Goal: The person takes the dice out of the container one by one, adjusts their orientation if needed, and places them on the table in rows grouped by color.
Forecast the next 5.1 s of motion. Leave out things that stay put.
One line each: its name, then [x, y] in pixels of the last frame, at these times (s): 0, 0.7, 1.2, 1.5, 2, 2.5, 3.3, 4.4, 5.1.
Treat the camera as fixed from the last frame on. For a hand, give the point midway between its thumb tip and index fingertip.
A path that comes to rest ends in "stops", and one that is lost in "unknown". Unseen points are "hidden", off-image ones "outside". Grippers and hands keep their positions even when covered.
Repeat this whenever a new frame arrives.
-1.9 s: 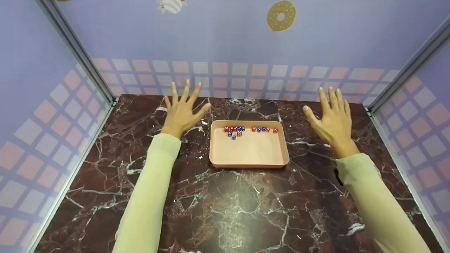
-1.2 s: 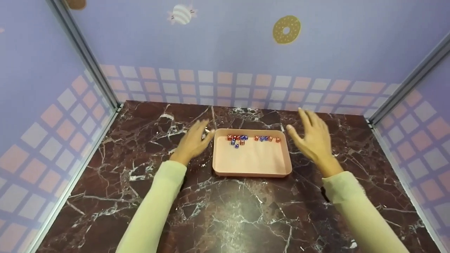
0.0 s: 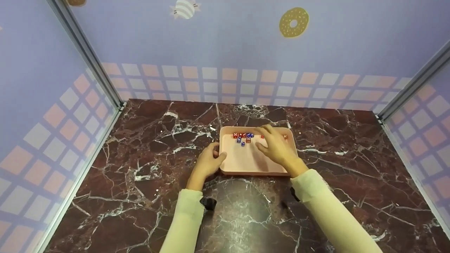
large blue die: [251, 136] hidden hidden hidden [252, 137] [252, 137] [256, 140] [230, 185] [227, 188]
left hand: [220, 145] [219, 150] [219, 150] [219, 153] stops
right hand: [253, 133] [244, 138] [243, 137] [244, 135] [249, 135] [251, 133] [251, 139] [227, 183] [223, 188]

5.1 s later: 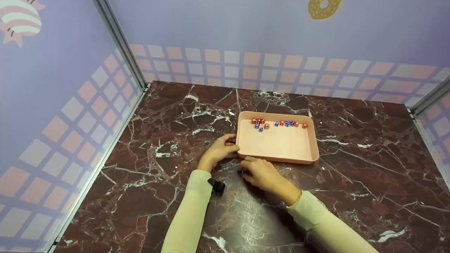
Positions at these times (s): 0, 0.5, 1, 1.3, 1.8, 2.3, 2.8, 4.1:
right hand: [238, 170] [238, 164] [251, 142] [262, 134] [285, 121] [286, 120] [287, 123] [276, 132]

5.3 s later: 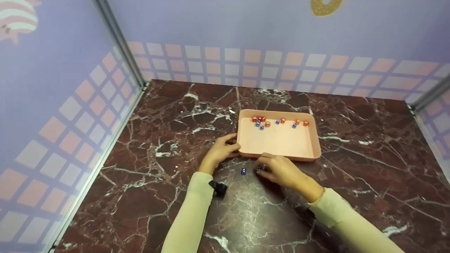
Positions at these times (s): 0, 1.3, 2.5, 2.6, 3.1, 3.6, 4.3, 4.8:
right hand: [254, 167] [257, 164] [254, 128] [254, 127] [259, 124] [254, 123] [255, 129] [255, 132]

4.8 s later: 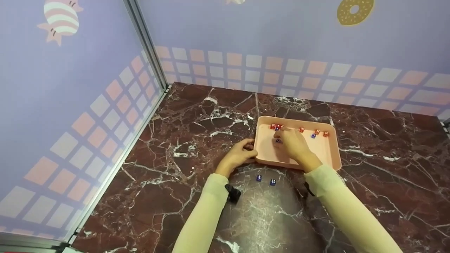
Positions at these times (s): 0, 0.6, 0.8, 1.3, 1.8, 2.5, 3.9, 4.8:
large blue die: [278, 140] [284, 142] [288, 143] [294, 170] [289, 183] stops
right hand: [273, 139] [280, 141] [284, 142] [289, 169] [283, 180] [284, 182] [281, 135] [285, 139]

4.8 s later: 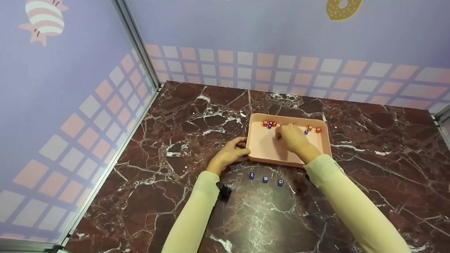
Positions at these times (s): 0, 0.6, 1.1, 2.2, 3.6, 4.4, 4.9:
small blue die: [278, 136] [289, 144] [300, 147] [294, 182] stops
right hand: [278, 136] [286, 143] [296, 144] [291, 183] [275, 131] [270, 127] [272, 133]

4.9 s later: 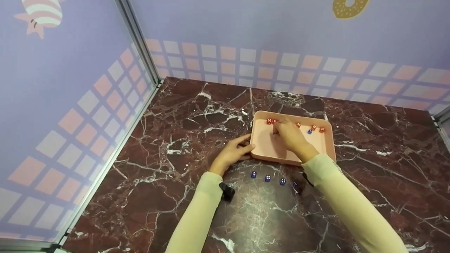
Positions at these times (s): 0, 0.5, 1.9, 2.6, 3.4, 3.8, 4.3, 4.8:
small blue die: [276, 133] [282, 144] [311, 170] [308, 189] stops
right hand: [274, 131] [281, 144] [307, 169] [307, 188] [305, 180] [310, 151] [310, 132] [306, 129]

